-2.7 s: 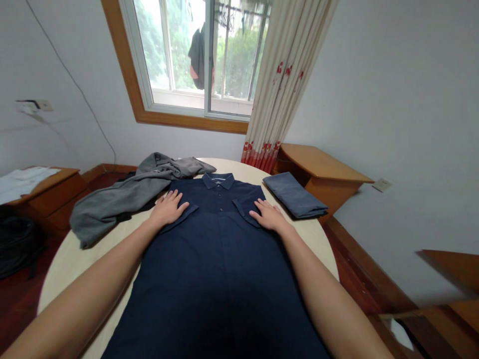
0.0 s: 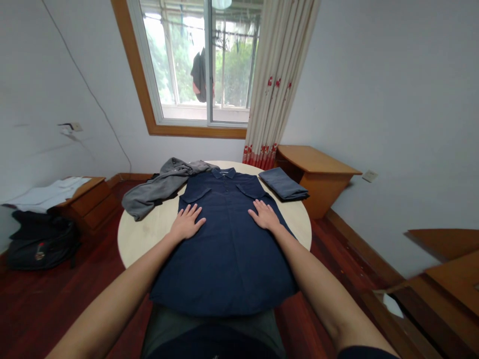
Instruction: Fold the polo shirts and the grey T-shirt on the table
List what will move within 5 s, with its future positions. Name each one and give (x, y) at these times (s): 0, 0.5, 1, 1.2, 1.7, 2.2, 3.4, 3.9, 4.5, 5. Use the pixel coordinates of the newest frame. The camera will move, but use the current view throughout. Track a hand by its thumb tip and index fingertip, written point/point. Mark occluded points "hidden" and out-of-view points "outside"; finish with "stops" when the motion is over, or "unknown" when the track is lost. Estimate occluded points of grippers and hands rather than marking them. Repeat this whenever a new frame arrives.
navy blue polo shirt: (226, 231) (226, 229) (227, 231) (227, 231) (242, 232) (242, 231) (241, 233) (244, 226) (240, 231) (234, 223)
left hand: (204, 218)/(201, 207) (192, 220)/(186, 211) (184, 240)/(176, 228) (180, 250)/(178, 228) (230, 259)/(239, 231) (239, 269)/(244, 245) (205, 197)/(203, 198) (203, 177)/(198, 179) (219, 182)/(215, 177) (217, 178)/(213, 173)
right hand: (249, 210)/(253, 202) (257, 213)/(263, 205) (257, 213)/(263, 205) (257, 213)/(262, 205) (257, 213)/(263, 205) (258, 213)/(261, 207) (241, 224)/(239, 218) (231, 242)/(224, 241) (235, 260)/(223, 265) (242, 209)/(240, 201)

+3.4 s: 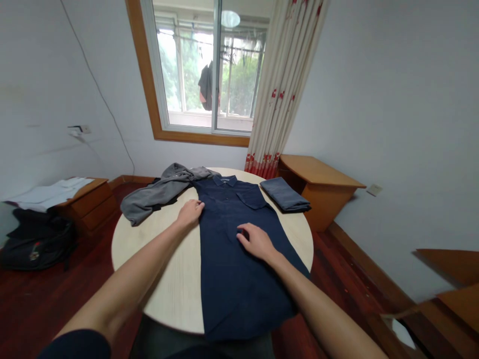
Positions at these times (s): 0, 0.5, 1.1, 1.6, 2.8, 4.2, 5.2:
navy blue polo shirt: (239, 244) (243, 237) (239, 241) (233, 233) (237, 236) (236, 236) (228, 234)
left hand: (204, 204)/(203, 206) (204, 184)/(199, 185) (220, 190)/(216, 184) (218, 185)/(215, 180) (214, 297)/(227, 276) (245, 275)/(251, 252) (239, 258)/(249, 253)
right hand: (240, 235)/(238, 229) (228, 254)/(221, 252) (231, 275)/(218, 279) (241, 219)/(240, 211) (242, 218)/(242, 210) (271, 238)/(277, 226) (252, 221)/(251, 218)

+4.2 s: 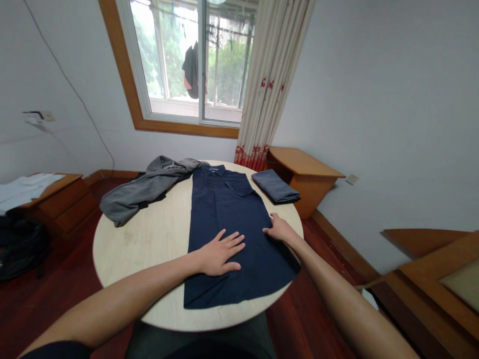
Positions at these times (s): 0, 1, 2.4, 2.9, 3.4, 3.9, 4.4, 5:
navy blue polo shirt: (231, 229) (222, 228) (220, 216) (224, 221) (223, 223) (221, 226) (220, 227) (222, 230)
left hand: (241, 268)/(246, 245) (235, 251)/(244, 246) (244, 270)/(232, 269) unknown
right hand: (264, 229)/(269, 217) (246, 214)/(245, 211) (218, 181)/(221, 176) (217, 178)/(222, 173) unknown

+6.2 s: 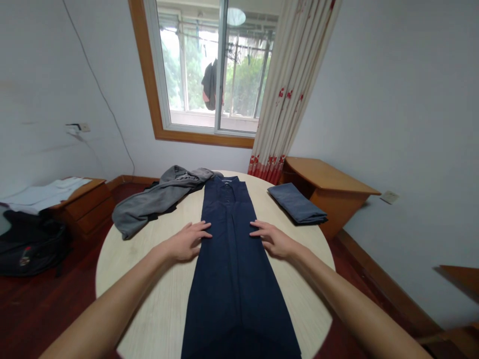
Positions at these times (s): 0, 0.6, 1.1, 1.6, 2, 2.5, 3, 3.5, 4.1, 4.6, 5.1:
navy blue polo shirt: (232, 251) (233, 261) (231, 215) (224, 224) (230, 233) (231, 237) (229, 239) (230, 235) (229, 234) (229, 236) (228, 225)
left hand: (198, 249)/(212, 239) (191, 287)/(217, 283) (209, 196)/(208, 205) (201, 237)/(196, 227) (204, 264)/(198, 262) (220, 223)/(217, 224) (213, 208)/(209, 200) (210, 212)/(207, 202) (203, 243)/(209, 232) (195, 248)/(210, 243) (196, 226)/(202, 227)
right hand: (261, 243)/(250, 237) (269, 299)/(262, 298) (258, 193)/(259, 204) (248, 238)/(255, 232) (264, 256)/(269, 256) (238, 226)/(238, 217) (229, 207)/(232, 198) (246, 208)/(248, 202) (258, 230)/(254, 220) (260, 248)/(252, 239) (260, 222)/(258, 223)

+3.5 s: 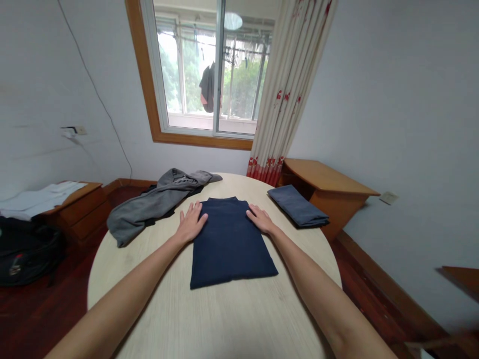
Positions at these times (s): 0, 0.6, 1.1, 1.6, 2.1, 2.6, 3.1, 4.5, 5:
navy blue polo shirt: (230, 239) (229, 239) (229, 241) (228, 230) (224, 225) (225, 229) (226, 234) (227, 249) (227, 250)
left hand: (209, 216)/(206, 206) (202, 250)/(208, 237) (194, 254)/(209, 249) (195, 232)/(201, 233) (201, 238)/(198, 219) (199, 246)/(197, 236) (203, 248)/(195, 245) unknown
right hand: (246, 211)/(248, 205) (258, 234)/(255, 224) (262, 253)/(253, 244) (262, 227)/(259, 228) (251, 227)/(252, 219) (253, 238)/(259, 234) (253, 237)/(260, 236) (250, 218)/(254, 223) (250, 222)/(250, 219)

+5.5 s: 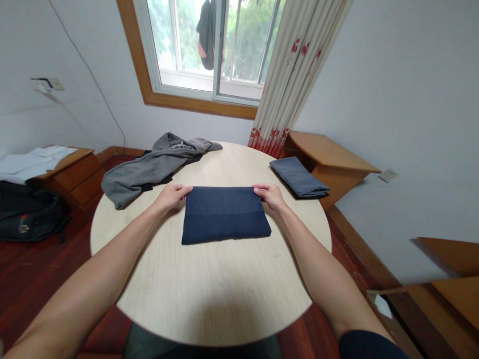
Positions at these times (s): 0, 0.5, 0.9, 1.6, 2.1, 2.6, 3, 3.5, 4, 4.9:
navy blue polo shirt: (225, 213) (225, 213) (224, 213) (224, 212) (223, 215) (222, 212) (226, 205) (224, 198) (223, 199) (227, 209)
left hand: (194, 188)/(185, 196) (194, 188)/(185, 198) (196, 193)/(184, 201) (226, 211)/(225, 197) (211, 204)/(203, 192) (242, 241)/(235, 204) (215, 223)/(212, 194) (214, 201)/(214, 190) (215, 204)/(213, 192) (210, 210)/(203, 188)
right hand: (249, 189)/(251, 188) (249, 191)/(251, 189) (250, 191)/(251, 188) (219, 209)/(217, 193) (233, 199)/(235, 190) (230, 201)/(225, 190) (237, 196)/(240, 187) (244, 195)/(244, 190) (244, 196)/(243, 193) (246, 212)/(250, 216)

